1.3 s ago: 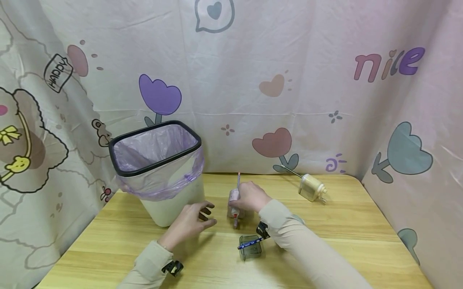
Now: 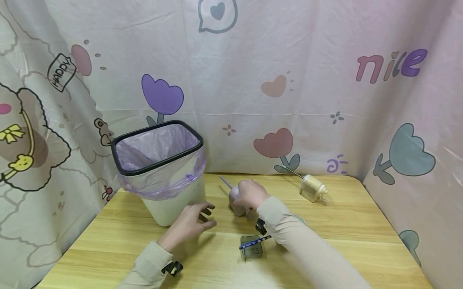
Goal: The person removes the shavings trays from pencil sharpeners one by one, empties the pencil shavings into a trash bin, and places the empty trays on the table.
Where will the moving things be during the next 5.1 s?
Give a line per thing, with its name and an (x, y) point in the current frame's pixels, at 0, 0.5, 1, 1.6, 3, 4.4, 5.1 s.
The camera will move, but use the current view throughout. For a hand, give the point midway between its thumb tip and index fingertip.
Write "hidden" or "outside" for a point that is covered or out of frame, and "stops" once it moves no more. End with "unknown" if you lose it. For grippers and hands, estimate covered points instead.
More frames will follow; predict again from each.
pink pencil sharpener with purple pencil: (237, 201) (238, 201) (240, 201) (257, 190) (261, 191) (253, 193) (252, 193)
clear brownish shavings tray: hidden hidden hidden (252, 197) (251, 199) (243, 201) (242, 201)
left hand: (210, 218) (210, 218) (210, 218) (218, 213) (242, 198) (238, 201) (235, 200)
right hand: (233, 203) (236, 202) (238, 203) (256, 191) (256, 189) (247, 194) (247, 193)

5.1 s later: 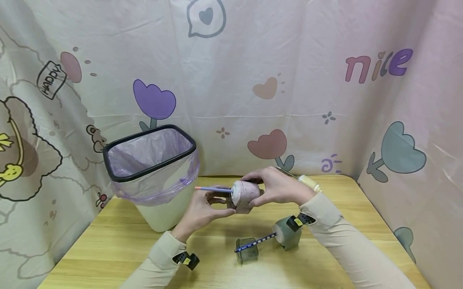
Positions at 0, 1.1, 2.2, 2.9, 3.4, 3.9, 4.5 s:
pink pencil sharpener with purple pencil: (245, 195) (248, 195) (257, 193) (254, 201) (252, 204) (250, 204) (248, 209)
clear brownish shavings tray: (236, 203) (231, 203) (225, 202) (220, 202) (217, 199) (211, 193) (186, 174)
left hand: (229, 203) (224, 204) (213, 207) (208, 207) (204, 204) (198, 199) (171, 181)
right hand: (240, 196) (244, 195) (254, 192) (252, 201) (251, 203) (247, 204) (226, 172)

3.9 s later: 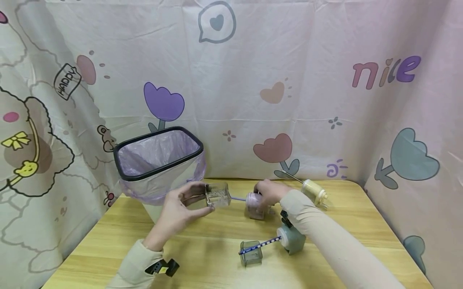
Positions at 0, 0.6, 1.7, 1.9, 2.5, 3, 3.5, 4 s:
clear brownish shavings tray: (218, 194) (194, 174) (156, 152) (155, 151) (150, 148) stops
left hand: (205, 199) (179, 180) (142, 157) (139, 155) (135, 152) (133, 150) stops
right hand: (252, 206) (232, 174) (199, 153) (196, 154) (195, 146) (192, 144) (192, 146) (191, 148)

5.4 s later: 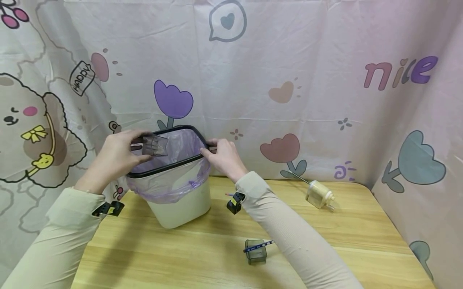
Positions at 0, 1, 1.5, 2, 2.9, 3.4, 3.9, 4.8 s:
clear brownish shavings tray: (155, 145) (155, 148) hidden hidden hidden (153, 148) (158, 144) (181, 146)
left hand: (145, 145) (150, 147) (148, 144) (150, 146) (151, 146) (146, 148) (147, 146) (171, 148)
right hand: (198, 145) (198, 146) (198, 145) (198, 145) (198, 146) (198, 146) (208, 147) (231, 150)

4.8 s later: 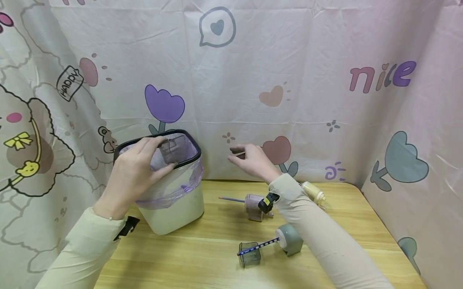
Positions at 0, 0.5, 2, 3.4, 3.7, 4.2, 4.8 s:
clear brownish shavings tray: (173, 150) (195, 159) (229, 194) (232, 214) (233, 217) stops
left hand: (162, 152) (184, 163) (221, 198) (226, 219) (226, 220) (223, 225) (222, 226)
right hand: (223, 153) (238, 157) (270, 167) (289, 176) (293, 177) (301, 178) (307, 180)

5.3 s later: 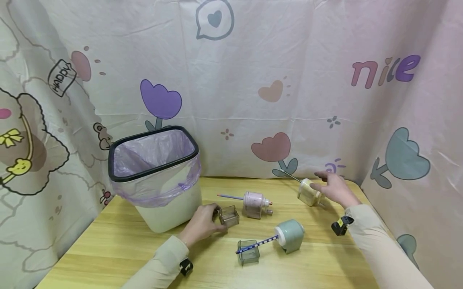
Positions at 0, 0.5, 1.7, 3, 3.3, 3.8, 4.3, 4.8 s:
yellow pencil sharpener with dark pencil: (310, 192) (309, 192) (309, 191) (310, 184) (308, 185) (302, 187) (294, 192) (286, 197)
left hand: (220, 224) (220, 219) (239, 210) (251, 203) (253, 201) (256, 200) (261, 200) (265, 202)
right hand: (310, 180) (310, 187) (308, 190) (308, 182) (306, 182) (300, 184) (292, 189) (283, 195)

